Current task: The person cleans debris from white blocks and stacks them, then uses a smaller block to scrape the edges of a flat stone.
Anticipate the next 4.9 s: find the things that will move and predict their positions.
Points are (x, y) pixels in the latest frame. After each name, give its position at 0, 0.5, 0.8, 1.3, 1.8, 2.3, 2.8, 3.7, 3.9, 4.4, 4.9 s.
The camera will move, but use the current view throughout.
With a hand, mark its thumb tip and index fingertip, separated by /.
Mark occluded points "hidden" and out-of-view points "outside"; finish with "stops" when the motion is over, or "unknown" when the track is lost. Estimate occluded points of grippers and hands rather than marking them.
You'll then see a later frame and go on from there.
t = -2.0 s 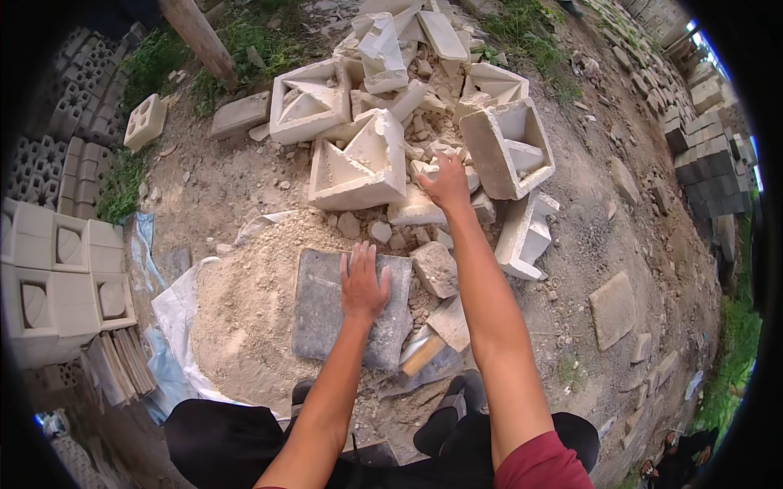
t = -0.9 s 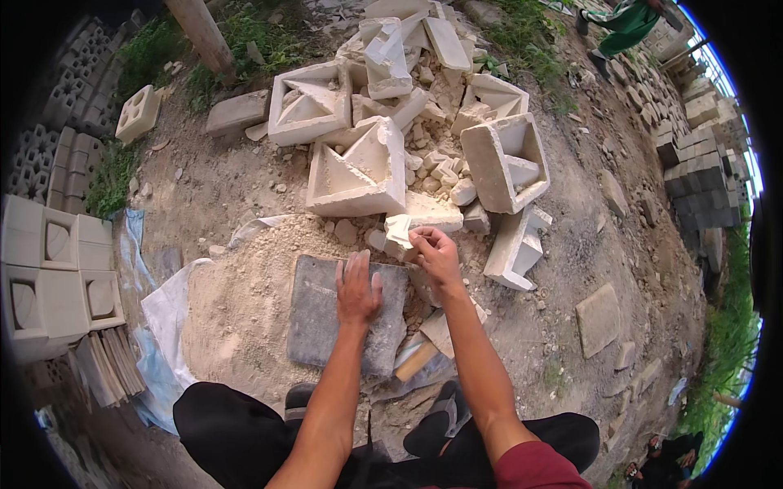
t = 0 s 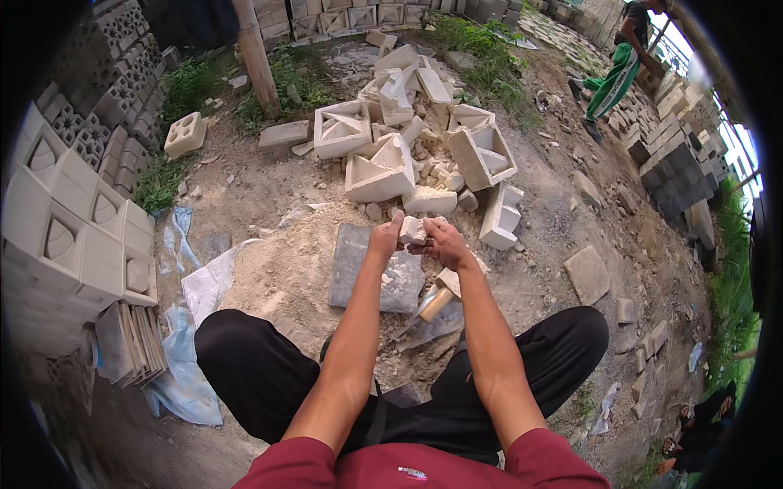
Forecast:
small white block chunk: (412, 230) (419, 224) (435, 192) (422, 174) stops
triangular white block fragment: hidden hidden hidden hidden hidden (428, 134) (429, 99) (418, 221) (396, 245) (374, 274) (375, 264)
block-headed wooden mallet: (450, 281) (450, 281) (450, 281) (450, 281) (450, 281) (450, 281) (450, 281) (450, 281) (450, 281) (459, 272) (466, 271)
left hand: (399, 210)/(408, 228) (380, 218)/(380, 226) (402, 194)/(393, 192) (407, 161)/(390, 143) (405, 165)/(393, 145) (407, 168)/(395, 144) (407, 168)/(394, 145) (407, 207)/(404, 209) (384, 236)/(379, 235) (368, 271)/(362, 271) (371, 261)/(365, 262)
right hand: (426, 219)/(414, 224) (430, 218)/(423, 225) (430, 191)/(444, 188) (421, 161)/(431, 163) (423, 137)/(434, 145) (433, 134)/(443, 147) (446, 99)/(447, 105) (430, 232)/(430, 236) (423, 251)/(423, 259) (429, 285)/(444, 296) (447, 281)/(445, 284)

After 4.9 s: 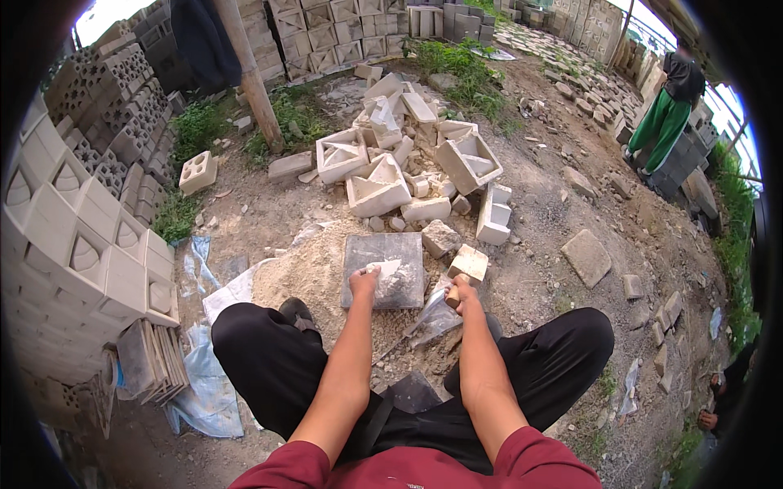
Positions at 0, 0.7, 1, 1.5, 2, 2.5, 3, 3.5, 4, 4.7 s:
block-headed wooden mallet: (467, 265) (413, 242) (416, 259) (420, 256) (420, 256) (412, 256) (416, 254) (406, 244) (411, 237) (406, 253)
left hand: (379, 265)/(374, 268) (384, 277)/(364, 264) (393, 297)/(380, 269) (385, 297)/(383, 274) (389, 295)/(385, 273) (385, 296)/(382, 273) (392, 296)/(385, 272) (392, 298)/(382, 273) (388, 299)/(380, 274) (379, 300)/(376, 277)
right hand: (451, 278)/(451, 282) (401, 272)/(413, 278) (407, 292)/(422, 289) (415, 289)/(427, 287) (417, 289)/(430, 287) (412, 289)/(428, 277) (417, 283)/(433, 278) (407, 281)/(426, 271) (405, 272)/(418, 275) (408, 284)/(422, 282)

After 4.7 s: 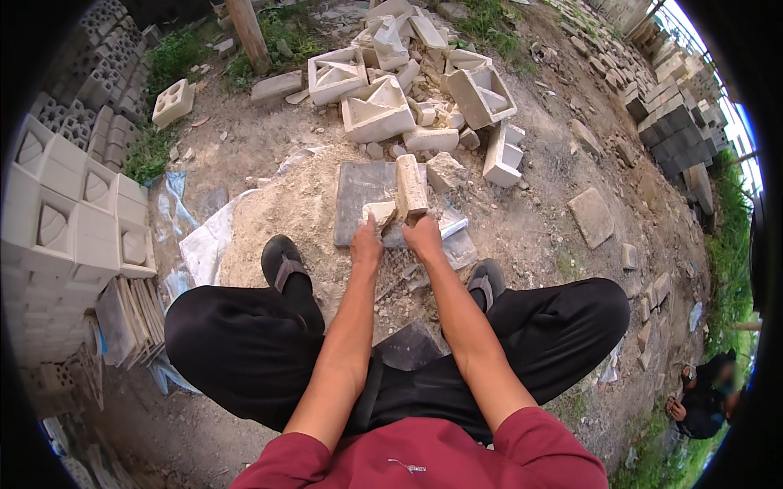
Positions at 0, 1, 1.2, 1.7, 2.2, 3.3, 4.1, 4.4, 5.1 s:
block-headed wooden mallet: (411, 187) (413, 189) (412, 187) (411, 188) (411, 194) (411, 188) (411, 165) (415, 183) (415, 163)
right hand: (410, 222)/(424, 221) (410, 227)/(425, 219) (408, 227)/(421, 225) (411, 226)/(424, 221) (411, 230)/(425, 223) (410, 228)/(424, 217) (404, 209)/(422, 200) (414, 221)/(427, 215) (404, 204)/(418, 203)

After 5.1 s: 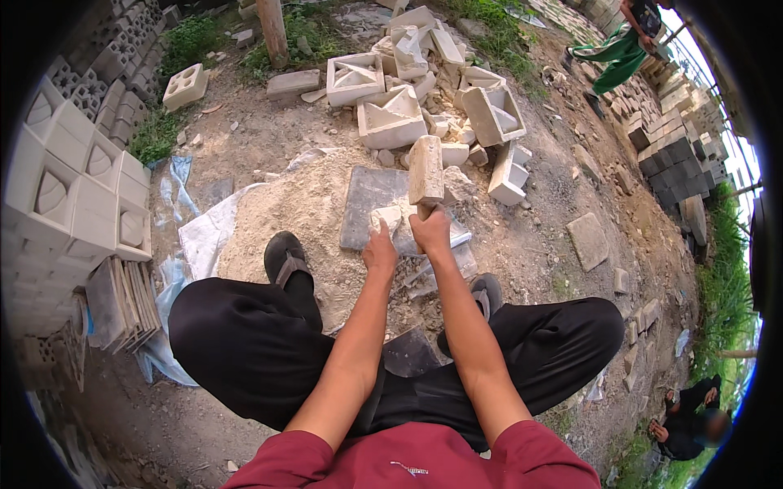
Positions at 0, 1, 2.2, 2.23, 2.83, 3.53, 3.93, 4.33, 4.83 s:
triangular white block fragment: (385, 219) (383, 222) (373, 217) (373, 217) (373, 214) (369, 218) (366, 214) (343, 214) (388, 214)
block-headed wooden mallet: (426, 172) (417, 177) (407, 196) (407, 195) (421, 190) (399, 205) (441, 173) (380, 206) (438, 182)
left hand: (387, 244)/(382, 219) (381, 246)/(376, 224) (376, 244)/(366, 222) (377, 244)/(366, 221) (377, 242)/(366, 219) (372, 239)/(362, 229) (372, 233)/(352, 209) (355, 229)/(335, 225) (391, 229)/(371, 214)
right hand: (412, 212)/(424, 212) (408, 222)/(426, 217) (406, 237)/(427, 223) (407, 234)/(426, 224) (420, 228)/(436, 223) (402, 246)/(415, 237) (431, 219)/(450, 213) (375, 254)/(397, 243) (421, 222)/(428, 227)

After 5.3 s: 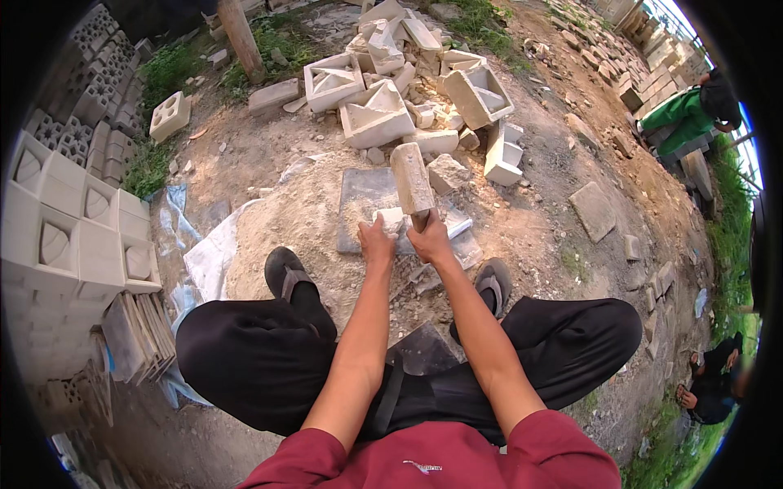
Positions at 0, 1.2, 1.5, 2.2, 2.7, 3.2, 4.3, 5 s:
block-headed wooden mallet: (411, 180) (412, 199) (413, 173) (410, 199) (406, 204) (409, 201) (406, 204) (419, 177)
right hand: (411, 228)/(424, 216) (414, 239)/(427, 227) (412, 225)/(424, 211) (410, 241)/(423, 230) (410, 244)/(425, 233) (405, 246)/(424, 235) (404, 245)/(421, 237) (411, 225)/(426, 220)

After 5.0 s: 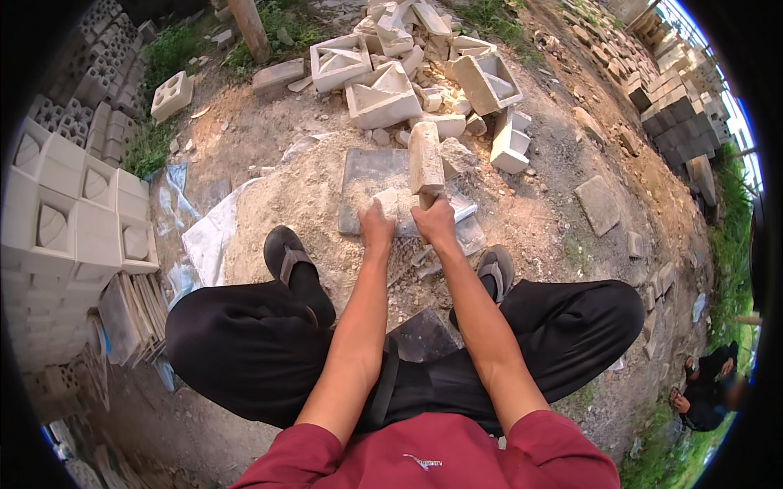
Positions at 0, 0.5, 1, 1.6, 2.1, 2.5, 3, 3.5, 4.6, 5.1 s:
triangular white block fragment: (385, 202) (386, 202) (362, 195) (345, 189) (329, 192) (328, 185) (382, 194) (399, 194) (395, 196) (392, 196)
block-headed wooden mallet: (426, 159) (431, 180) (388, 189) (428, 175) (406, 177) (395, 198) (441, 177) (446, 162) (428, 162) (428, 153)
left hand: (391, 219)/(376, 199) (399, 220)/(376, 198) (369, 207)/(357, 203) (341, 195)/(342, 195) (326, 198)/(329, 198) (325, 193)/(328, 193) (395, 205)/(381, 202) (402, 207)/(386, 191) (406, 222)/(397, 195) (404, 223)/(395, 196)
right hand: (415, 207)/(432, 204) (425, 223)/(445, 215) (383, 236)/(404, 224) (417, 219)/(436, 213) (410, 227)/(427, 215) (403, 242)/(418, 227) (433, 222)/(445, 214) (431, 206)/(442, 196) (422, 204)/(435, 197) (422, 197)/(433, 191)

